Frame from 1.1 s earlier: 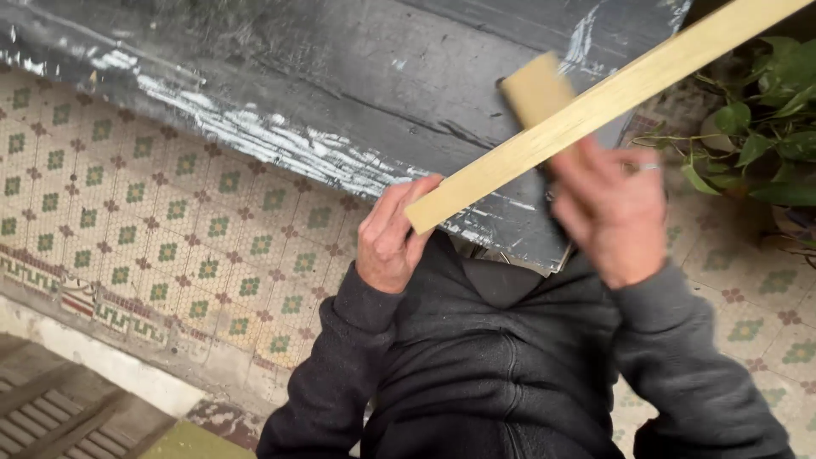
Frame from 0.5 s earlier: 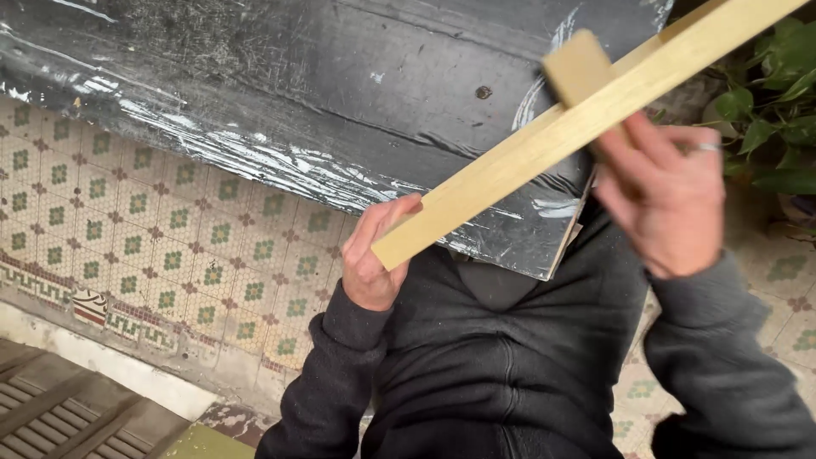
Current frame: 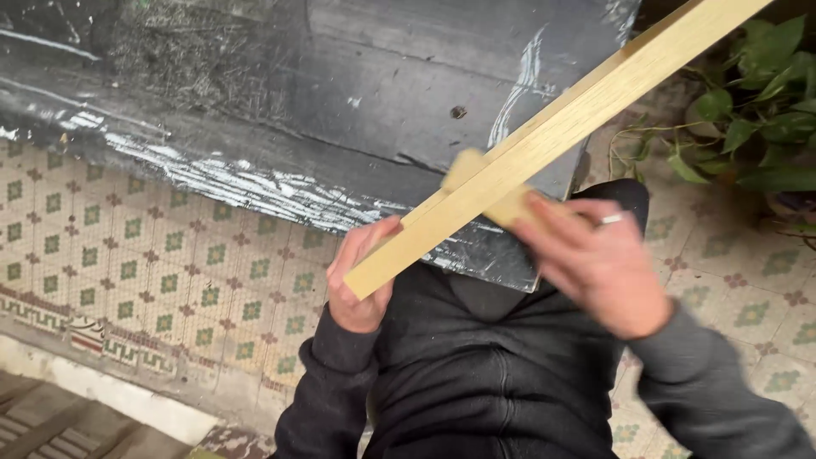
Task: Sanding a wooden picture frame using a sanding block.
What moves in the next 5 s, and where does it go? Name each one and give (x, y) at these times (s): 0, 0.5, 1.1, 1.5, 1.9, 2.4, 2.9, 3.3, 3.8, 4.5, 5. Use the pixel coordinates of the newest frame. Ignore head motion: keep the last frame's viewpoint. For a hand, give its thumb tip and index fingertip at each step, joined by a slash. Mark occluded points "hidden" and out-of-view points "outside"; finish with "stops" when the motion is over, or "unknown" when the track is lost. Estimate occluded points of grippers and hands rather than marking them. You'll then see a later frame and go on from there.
light wooden picture frame: (535, 140) (545, 139) (584, 167) (546, 135) (562, 143) (556, 142) (552, 140) (551, 144) (526, 118) (471, 79) (470, 80)
tan sanding block: (500, 196) (583, 107) (546, 141) (552, 142) (604, 99) (552, 134) (581, 97) (577, 137) (586, 91) (572, 120) (576, 97)
left hand: (395, 248)/(392, 220) (402, 250)/(396, 222) (438, 225)/(427, 196) (439, 218)/(440, 194) (448, 225)/(451, 190) (450, 226)/(449, 188) (450, 225)/(453, 189) (448, 226)/(456, 191) (446, 220)/(431, 208) (444, 217)/(420, 194) (444, 219)/(418, 195)
right hand: (561, 249)/(539, 203) (583, 210)/(569, 168) (571, 220)/(561, 179) (586, 210)/(578, 166) (607, 193)/(588, 147) (604, 189)/(594, 144) (611, 173)/(600, 128) (624, 185)/(616, 143) (615, 167)/(608, 132) stops

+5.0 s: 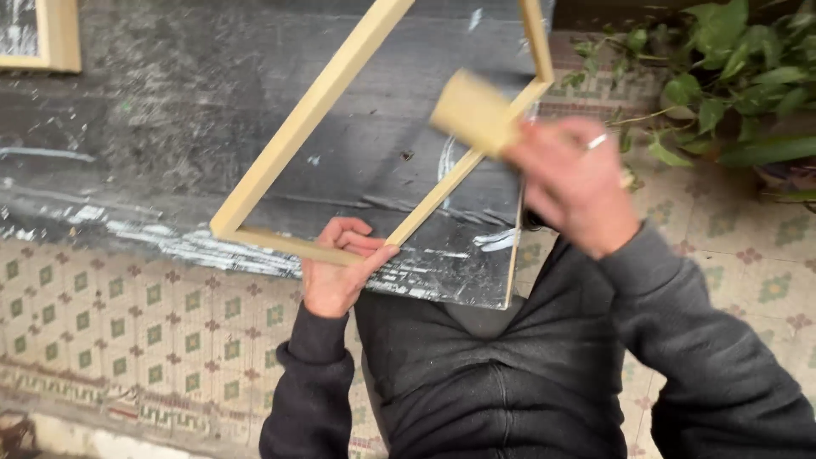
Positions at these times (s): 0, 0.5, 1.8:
tan sanding block: (487, 124) (536, 104) (529, 109)

